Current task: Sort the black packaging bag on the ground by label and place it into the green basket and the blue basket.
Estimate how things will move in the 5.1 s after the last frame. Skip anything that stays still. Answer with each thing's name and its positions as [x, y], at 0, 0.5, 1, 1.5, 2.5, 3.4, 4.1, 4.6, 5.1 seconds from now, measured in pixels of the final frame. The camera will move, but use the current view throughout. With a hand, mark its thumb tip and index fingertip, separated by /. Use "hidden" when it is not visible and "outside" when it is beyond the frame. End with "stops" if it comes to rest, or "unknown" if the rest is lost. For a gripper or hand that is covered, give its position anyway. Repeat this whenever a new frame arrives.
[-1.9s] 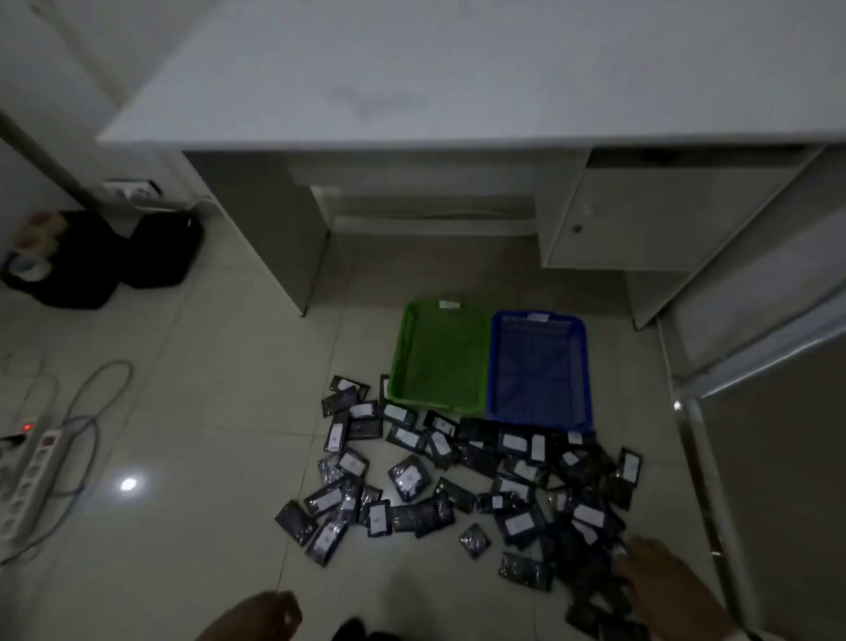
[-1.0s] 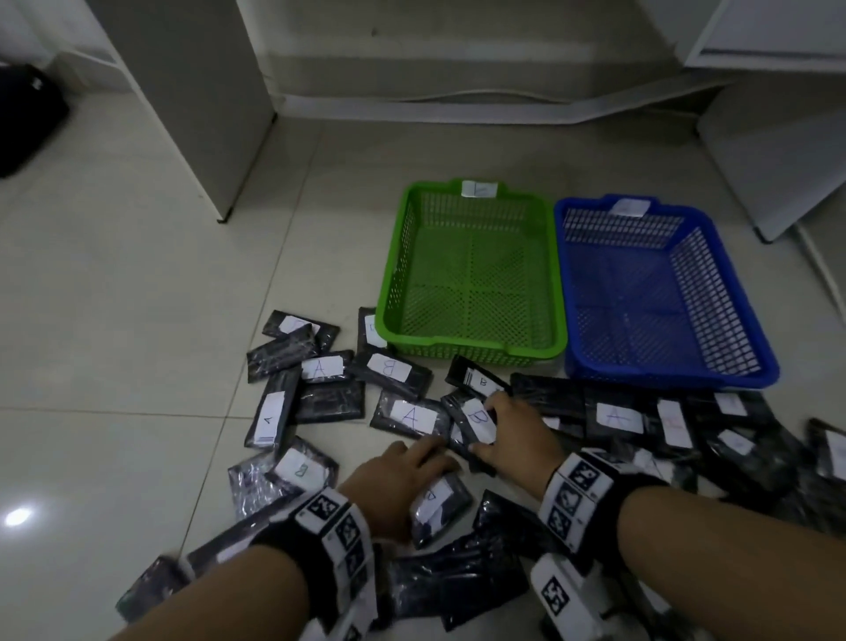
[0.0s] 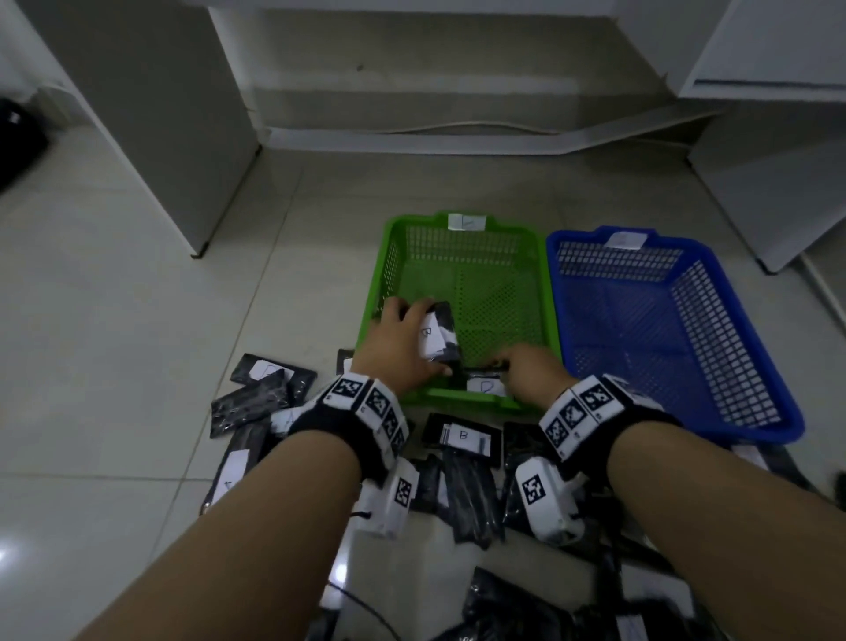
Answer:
square black bag labeled B: [438, 333] [418, 364] [411, 360] stops
slim black bag with B on a barcode label: [463, 439] [463, 439] [446, 440] [465, 455] [502, 379] [509, 385] stops
slim black bag labeled A: [395, 478] [395, 478] [405, 483] [405, 505] [451, 364] [652, 408] [636, 396] stops
black bag with a red B label: [687, 481] [687, 481] [687, 481] [687, 481] [687, 481] [687, 481] [706, 502] [612, 354] [476, 340]
large black bag labeled A: [625, 473] [625, 473] [625, 473] [625, 473] [625, 473] [625, 473] [630, 481] [597, 471] [462, 416]
left hand: [448, 376]/[429, 305] [412, 378]/[414, 365] [384, 519]/[401, 467] [383, 547]/[407, 473] [440, 399]/[449, 335] [659, 457]/[662, 451] [626, 508]/[592, 441] [565, 468]/[574, 455] [427, 404]/[420, 378]
right hand: [510, 373]/[481, 365] [494, 403]/[476, 393] [461, 454]/[458, 434] [475, 476]/[469, 439] [531, 372]/[502, 355] [752, 503]/[738, 473] [699, 501]/[703, 486] [610, 348]/[604, 325] [490, 336]/[489, 332]

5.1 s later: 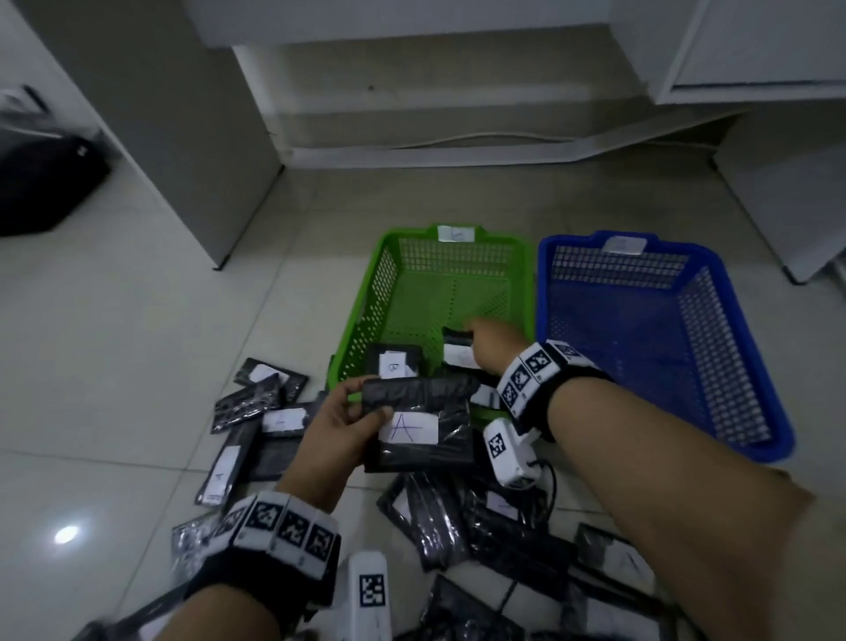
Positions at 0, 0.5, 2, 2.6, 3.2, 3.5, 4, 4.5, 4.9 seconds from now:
large black bag labeled A: [418, 424] [539, 362] [653, 390] stops
small black bag labeled B: hidden hidden [702, 506] [530, 363] [474, 355] stops
glossy narrow black bag labeled A: hidden hidden [649, 562] [495, 430] [495, 374] [623, 356] [626, 356] [620, 349] [620, 349]
long black bag labeled B: hidden hidden hidden hidden hidden [717, 486] [737, 488] [772, 494] [740, 507]
black bag with a red A label: hidden hidden hidden hidden hidden hidden hidden [788, 554] [801, 574]
left hand: [388, 411]/[384, 386] [511, 352]/[496, 330] [626, 556]/[641, 542] [480, 417]/[483, 403] [467, 359]/[448, 354] [607, 352]/[590, 326] [613, 379]/[617, 360] [718, 511]/[745, 464] [708, 520]/[714, 483]
right hand: [472, 347]/[474, 343] [648, 394]/[635, 391] [725, 514]/[719, 495] [539, 358]/[537, 341] [576, 365]/[565, 355] [724, 447]/[719, 447] [809, 503]/[771, 462] [777, 583]/[829, 512] [813, 553]/[828, 539]

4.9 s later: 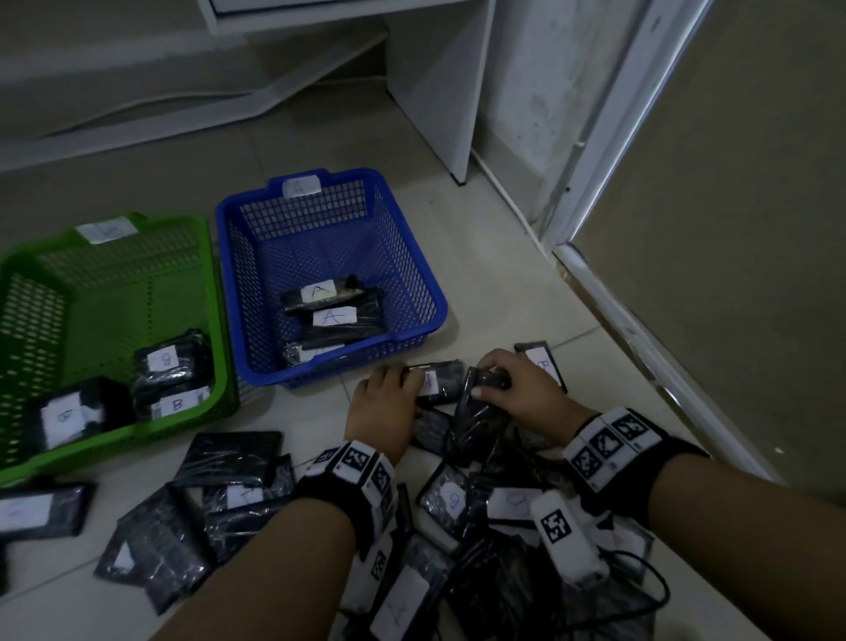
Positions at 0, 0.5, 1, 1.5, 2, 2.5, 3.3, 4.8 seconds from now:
long black bag labeled B: [434, 382] [354, 399] [117, 379] [101, 381] [174, 381] [163, 388] stops
black bag with a red A label: [478, 410] [425, 395] [272, 374] [321, 318] [283, 341] [290, 339] hidden hidden
wide black bag labeled A: [230, 459] [230, 459] [230, 459] [230, 459] [230, 459] [216, 460] [153, 354] [298, 347]
flat black bag labeled B: hidden hidden [133, 522] [133, 522] [143, 536] [153, 548] [38, 515] [167, 342]
left hand: [414, 404]/[414, 372] [342, 412]/[346, 386] [64, 405]/[33, 385] [39, 411]/[11, 379] [127, 394]/[125, 368] [155, 543]/[128, 507] [34, 530]/[21, 514] [159, 387]/[172, 380]
right hand: [470, 393]/[477, 377] [445, 381]/[425, 353] [269, 334]/[255, 326] [324, 297]/[324, 289] [297, 352]/[283, 351] [245, 489]/[217, 448] [178, 337]/[162, 331] [314, 319]/[297, 319]

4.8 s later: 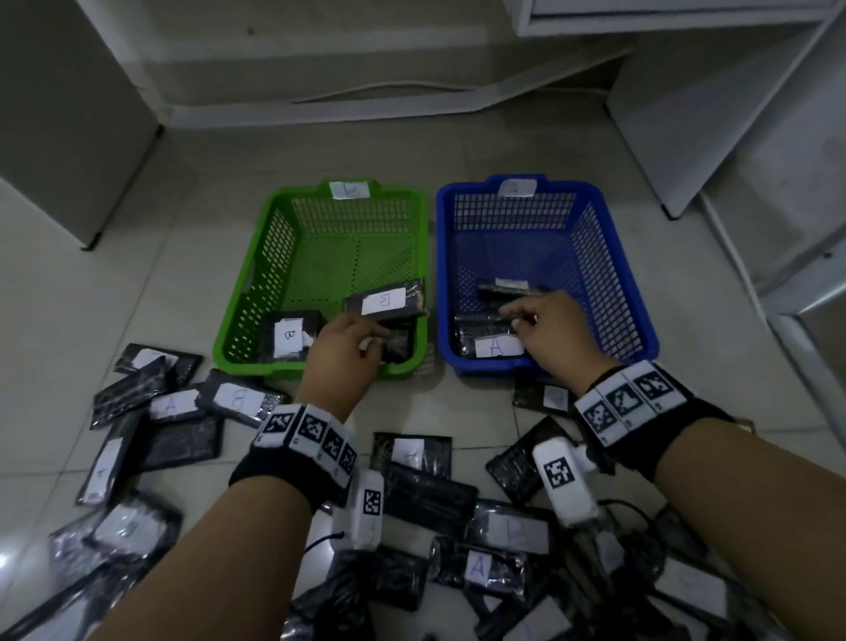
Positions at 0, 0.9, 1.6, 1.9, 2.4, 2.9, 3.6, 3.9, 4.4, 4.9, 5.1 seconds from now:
long black bag labeled A: hidden [339, 486] [437, 346] [493, 302] [550, 293] stops
small black bag labeled A: [412, 455] [403, 445] [529, 303] [577, 310] [574, 330] [582, 333] stops
narrow dark bag labeled B: [547, 397] [547, 397] [547, 397] [547, 397] [547, 397] [562, 400] [518, 413] [521, 354] [498, 313] [466, 304] [433, 282]
rectangular black bag labeled A: [526, 461] [526, 461] [526, 461] [526, 461] [526, 461] [526, 459] [468, 439] [469, 388] [421, 331] [386, 311] [348, 300]
left hand: [376, 338]/[382, 336] [314, 515]/[326, 461] [408, 347]/[408, 324] [461, 306]/[455, 282] [539, 312]/[544, 298] [557, 423]/[555, 413] [465, 414]/[490, 416] [444, 391]/[464, 369] [400, 343]/[408, 308] [364, 335]/[366, 297] [326, 324]/[318, 290]
right hand: [515, 320]/[498, 315] [418, 451]/[415, 435] [549, 304]/[545, 288] [591, 311]/[604, 318] [603, 333]/[594, 332] [607, 402]/[594, 385] [553, 397]/[543, 398] [555, 349]/[545, 345] [535, 316]/[524, 306] [502, 307]/[492, 297] [471, 284]/[458, 271]

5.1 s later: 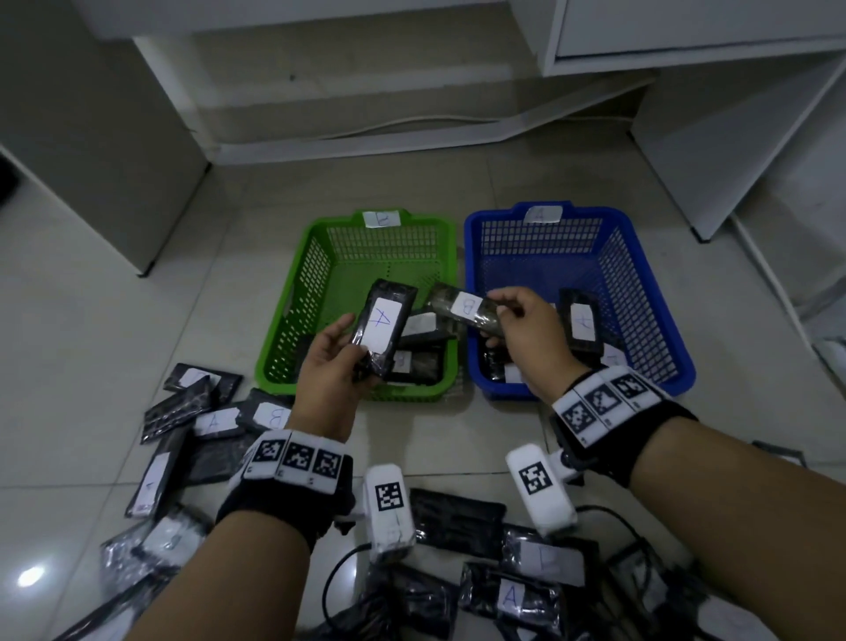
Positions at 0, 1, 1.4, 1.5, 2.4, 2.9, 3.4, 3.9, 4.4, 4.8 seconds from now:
narrow dark bag labeled B: [465, 308] [423, 311] [409, 312] stops
rectangular black bag labeled A: [382, 325] [418, 313] [528, 299] [519, 305] [515, 298] stops
compact black bag labeled B: hidden hidden hidden hidden [798, 487] [779, 448] [695, 366] [650, 351] [469, 317] [382, 308]
crinkled black bag labeled A: hidden hidden hidden hidden [723, 566] [698, 529] [595, 380] [587, 350] [592, 359] [592, 359]
left hand: [364, 349]/[357, 316] [397, 336]/[389, 317] [515, 315]/[514, 297] [520, 320]/[516, 304] [747, 578]/[725, 529] [688, 523]/[680, 506] [575, 394]/[593, 350] [571, 368]/[588, 350] [359, 391]/[350, 386] [285, 452]/[297, 416]
right hand: [502, 311]/[490, 298] [494, 302]/[477, 301] [612, 375]/[609, 373] [624, 382]/[622, 386] [792, 531]/[804, 477] [796, 442]/[782, 418] [715, 371]/[714, 348] [668, 352]/[668, 331] [478, 307]/[475, 293] [391, 312]/[384, 297]

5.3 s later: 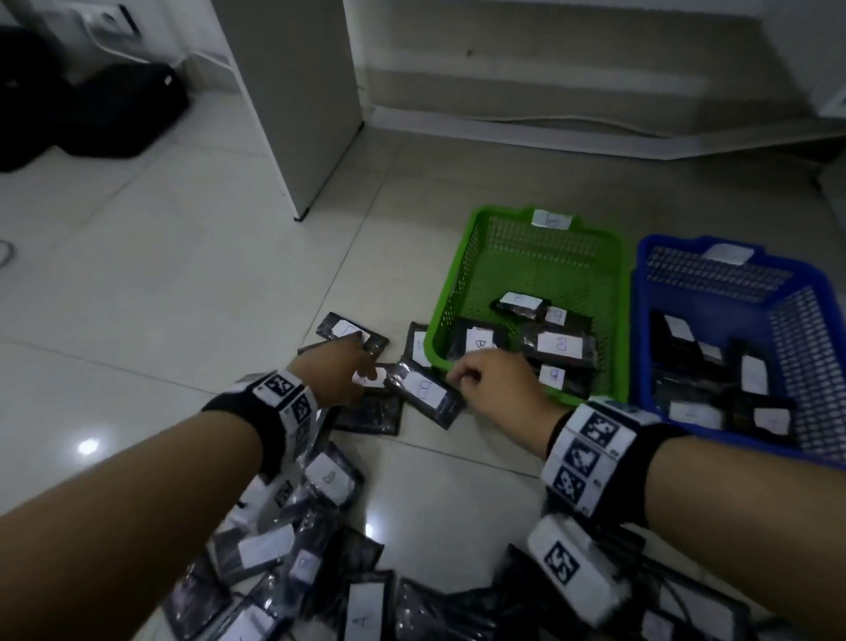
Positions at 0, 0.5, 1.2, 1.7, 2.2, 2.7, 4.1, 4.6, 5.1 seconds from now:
black bag with a blue B label: [426, 391] [417, 394] [498, 343] hidden hidden hidden hidden [516, 364] [516, 364]
plastic-wrapped black bag labeled B: [369, 414] [383, 424] [424, 362] [479, 338] [490, 348] [482, 331] stops
black bag with a green B label: [330, 474] [330, 474] [330, 474] [330, 474] [330, 474] [360, 467] [555, 409] outside [729, 388]
long black bag with a small A on its label: [310, 409] [310, 409] [310, 409] [310, 409] [310, 409] [310, 409] [472, 349] [689, 389] hidden
left hand: [362, 393]/[373, 379] [371, 441]/[382, 401] [422, 365]/[437, 350] [466, 341]/[467, 322] [389, 361]/[399, 354] [357, 484]/[361, 430] [458, 366]/[462, 324] [672, 397]/[652, 354] [621, 439]/[621, 394]
right hand: [464, 382]/[446, 379] [435, 425]/[427, 392] [521, 345]/[504, 326] [524, 319]/[516, 330] [521, 360]/[529, 351] [469, 379]/[454, 354] [556, 403]/[556, 381] [839, 513]/[841, 498] [727, 395]/[722, 369]

